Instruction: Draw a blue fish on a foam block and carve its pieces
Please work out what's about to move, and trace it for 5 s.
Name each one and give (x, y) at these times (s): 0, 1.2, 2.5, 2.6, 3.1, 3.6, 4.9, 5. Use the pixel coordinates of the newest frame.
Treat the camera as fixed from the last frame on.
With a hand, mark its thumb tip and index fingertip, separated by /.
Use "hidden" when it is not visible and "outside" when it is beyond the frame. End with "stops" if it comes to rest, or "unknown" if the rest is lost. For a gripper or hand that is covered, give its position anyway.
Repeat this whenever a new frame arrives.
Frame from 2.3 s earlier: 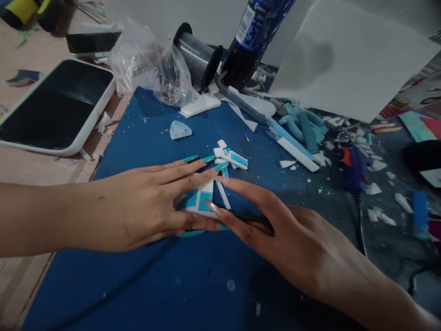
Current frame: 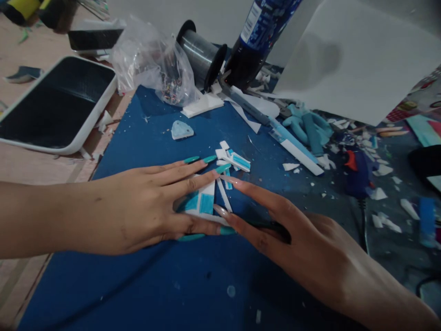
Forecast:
white foam block with blue fish tail: (192, 203) (191, 201) (198, 199) (191, 200) (174, 210) (187, 225) (197, 220) (197, 220)
green-handled craft knife: (263, 226) (284, 218) (267, 186) (268, 186) (268, 194) (267, 205) hidden hidden
small white foam square: (208, 188) (214, 182) (222, 185) (222, 185) (205, 171) stops
small blue-painted foam square: (206, 204) (226, 193) (235, 181) stops
white rectangular foam strip: (216, 220) (224, 222) (230, 230) (228, 219) (209, 186) (211, 180) (219, 183) (219, 182)
thin white foam sliver: (224, 196) (232, 186) (235, 173) stops
left hand: (181, 227)/(224, 225) (181, 225)/(228, 225) (181, 227)/(222, 216) (186, 242)/(224, 196) (185, 263)/(194, 152) (177, 237)/(193, 188) outside/(192, 265) unknown
right hand: (251, 226)/(215, 211) (271, 215)/(236, 199) (264, 185)/(236, 175) (267, 184)/(241, 170) (270, 206)/(236, 190) (260, 211)/(226, 189) (270, 213)/(216, 197) (266, 211)/(215, 199)

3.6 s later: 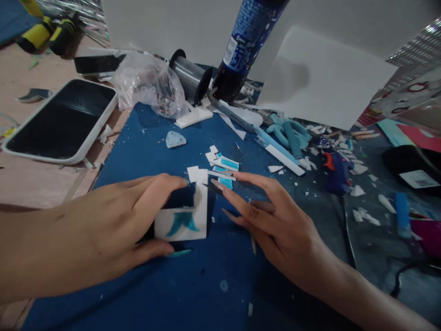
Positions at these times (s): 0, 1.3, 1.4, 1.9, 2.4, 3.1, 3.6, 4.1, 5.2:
white foam block with blue fish tail: (181, 223) (192, 220) stops
green-handled craft knife: (252, 202) hidden hidden hidden hidden (234, 209) (226, 211) hidden hidden
white rectangular foam strip: (202, 182) (211, 185) stops
left hand: (173, 234)/(186, 190) (144, 330)/(187, 261) unknown
right hand: (248, 208)/(215, 189) (253, 209)/(208, 198) (250, 207)/(207, 200) (251, 207)/(208, 204) (250, 211)/(207, 205) (250, 207)/(202, 200) (246, 219)/(200, 205) (244, 212)/(201, 203) (270, 210)/(220, 207)

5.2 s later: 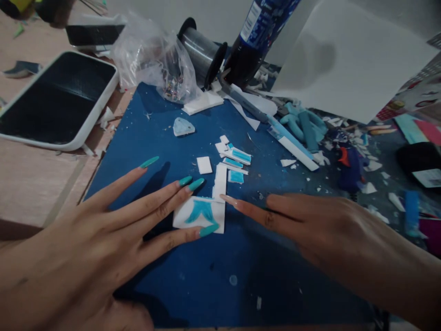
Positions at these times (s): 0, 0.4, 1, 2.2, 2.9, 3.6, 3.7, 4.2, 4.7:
white foam block with blue fish tail: (199, 213) (199, 214) (200, 213) (200, 214) (200, 219) (208, 215) (217, 212) (260, 223) (219, 188)
green-handled craft knife: hidden hidden hidden hidden (247, 185) (272, 183) (288, 177) (358, 167) (272, 203)
white rectangular foam strip: (220, 179) (219, 182) (222, 178) (226, 179) (227, 168) (227, 152) stops
left hand: (168, 319)/(205, 226) (174, 305)/(207, 230) (165, 307)/(204, 228) (168, 296)/(204, 230) (162, 273)/(201, 234) (181, 218)/(209, 203) (199, 219)/(216, 179) (241, 263)/(307, 176) (222, 230)/(252, 152)
right hand: (288, 208)/(231, 201) (315, 223)/(257, 202) (270, 203)/(217, 198) (296, 213)/(231, 200) (240, 178)/(221, 146) (220, 205)/(211, 175) (232, 192)/(221, 158) unknown

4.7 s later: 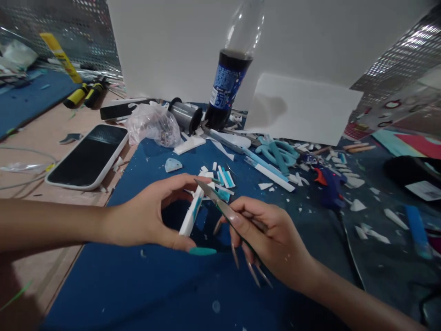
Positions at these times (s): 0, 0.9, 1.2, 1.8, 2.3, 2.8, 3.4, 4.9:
white foam block with blue fish tail: (192, 211) (195, 218) (195, 217) (195, 219) (195, 221) (196, 220) (194, 208) (196, 203)
green-handled craft knife: (234, 221) (224, 219) (225, 219) (222, 219) (218, 220) (209, 227) (208, 218) (202, 216)
left hand: (196, 247)/(215, 182) (199, 253)/(227, 197) (194, 253)/(223, 191) (194, 255)/(226, 188) (194, 257)/(227, 193) (194, 256)/(228, 193) (195, 246)/(223, 197) (203, 240)/(214, 204)
right hand: (216, 210)/(223, 226) (215, 214)/(222, 236) (214, 214)/(222, 234) (213, 216)/(224, 237) (207, 219)/(222, 244) (205, 229)/(223, 252) (212, 220)/(242, 257) (204, 218)/(206, 259)

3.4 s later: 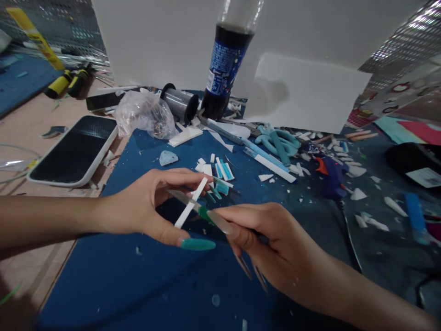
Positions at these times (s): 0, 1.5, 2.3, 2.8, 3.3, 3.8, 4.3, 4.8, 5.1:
white foam block with blue fish tail: (191, 203) (193, 199) (192, 201) (191, 173) (209, 180) (199, 210) (203, 194) (198, 185) (194, 186)
green-handled craft knife: (205, 214) (198, 213) (216, 214) (255, 172) (243, 194) (229, 193) (228, 187) (246, 186) (222, 202)
left hand: (192, 243)/(222, 190) (200, 238)/(213, 198) (205, 176)/(186, 190) (194, 152)/(181, 169) (188, 178)/(204, 177) (200, 214)/(212, 172) (201, 217)/(205, 174) (199, 208)/(201, 167) (199, 208)/(201, 168)
right hand: (210, 216)/(243, 254) (200, 215)/(204, 258) (208, 195)/(218, 233) (246, 157)/(242, 189) (228, 176)/(231, 198) (212, 201)/(230, 216) (212, 194)/(226, 216) (242, 191)/(226, 191) (218, 208)/(221, 205)

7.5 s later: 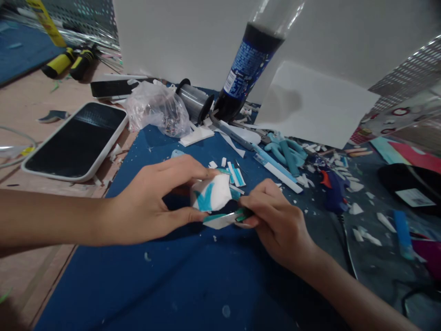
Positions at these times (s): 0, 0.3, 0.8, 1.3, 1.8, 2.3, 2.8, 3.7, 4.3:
white foam block with blue fish tail: (212, 194) (214, 202) (214, 203) (214, 204) (213, 202) (214, 203) (213, 206) (214, 212) (213, 209)
left hand: (213, 209)/(221, 189) (217, 214)/(222, 192) (219, 218)/(220, 192) (219, 222)/(220, 195) (221, 218)/(216, 192) (217, 218)/(224, 194) (213, 213)/(220, 201) (205, 209)/(217, 207) (213, 213)/(218, 203)
right hand: (234, 209)/(238, 218) (237, 213)/(240, 217) (233, 215)/(233, 219) (231, 217)/(233, 222) (237, 214)/(243, 225) (235, 208)/(243, 223) (230, 209)/(240, 225) (229, 216)/(234, 224) (231, 207)/(235, 220)

